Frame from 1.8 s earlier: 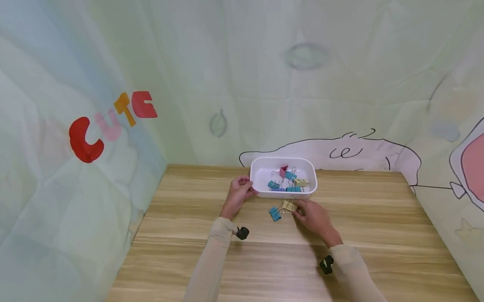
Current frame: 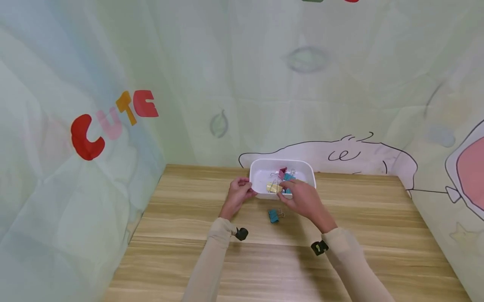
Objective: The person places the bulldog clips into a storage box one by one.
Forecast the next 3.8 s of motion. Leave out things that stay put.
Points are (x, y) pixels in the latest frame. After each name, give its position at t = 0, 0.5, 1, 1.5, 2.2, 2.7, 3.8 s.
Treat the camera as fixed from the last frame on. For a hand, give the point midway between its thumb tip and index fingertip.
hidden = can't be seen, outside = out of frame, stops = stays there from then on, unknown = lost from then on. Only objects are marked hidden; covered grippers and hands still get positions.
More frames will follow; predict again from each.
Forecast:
yellow bulldog clip: (272, 187) (264, 175) (258, 181) stops
right hand: (270, 190) (261, 177) (258, 177) (263, 192) (266, 211) (262, 217) (265, 207)

